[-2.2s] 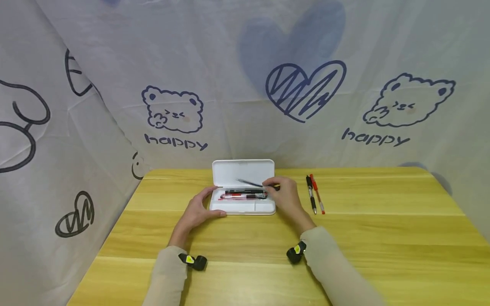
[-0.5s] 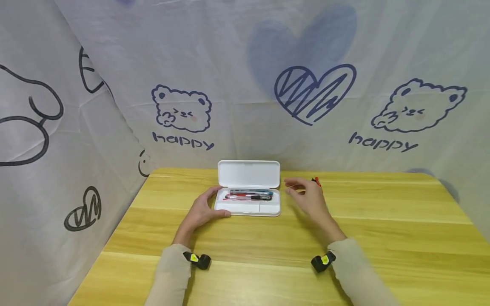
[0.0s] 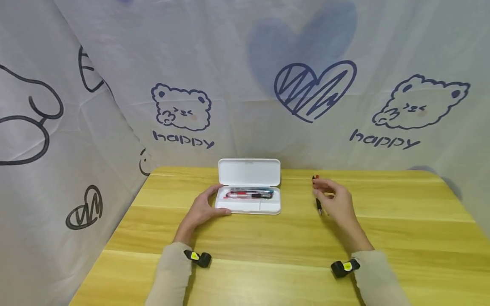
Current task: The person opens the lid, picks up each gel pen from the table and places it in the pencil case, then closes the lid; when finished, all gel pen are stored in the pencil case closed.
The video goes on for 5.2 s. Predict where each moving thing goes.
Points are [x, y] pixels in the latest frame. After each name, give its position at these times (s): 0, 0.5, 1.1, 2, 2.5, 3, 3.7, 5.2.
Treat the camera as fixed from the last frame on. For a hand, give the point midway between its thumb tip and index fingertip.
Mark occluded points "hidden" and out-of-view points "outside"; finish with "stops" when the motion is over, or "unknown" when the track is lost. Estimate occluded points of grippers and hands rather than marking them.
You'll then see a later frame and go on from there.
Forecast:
red gel pen: [323, 191] [323, 191] [328, 193] [295, 187] [267, 185] [253, 194] stops
right hand: [307, 184] [320, 192] [327, 196] [299, 190] [275, 187] [263, 192] [265, 193] [314, 200]

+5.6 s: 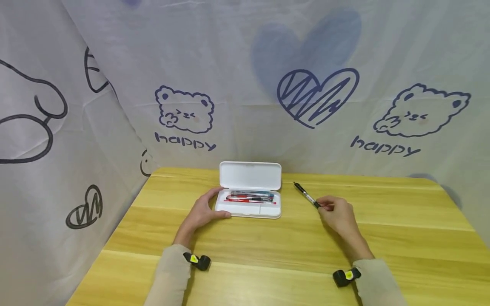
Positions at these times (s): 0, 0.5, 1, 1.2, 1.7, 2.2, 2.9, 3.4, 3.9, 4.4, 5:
black gel pen: [308, 196] [295, 192] [273, 187] [264, 184] [251, 194] [249, 197] [250, 196] [250, 196] [250, 196] hidden hidden
right hand: [313, 203] [302, 197] [283, 191] [275, 189] [263, 192] [260, 194] [278, 185] [276, 187] [276, 188] [275, 188] [272, 193]

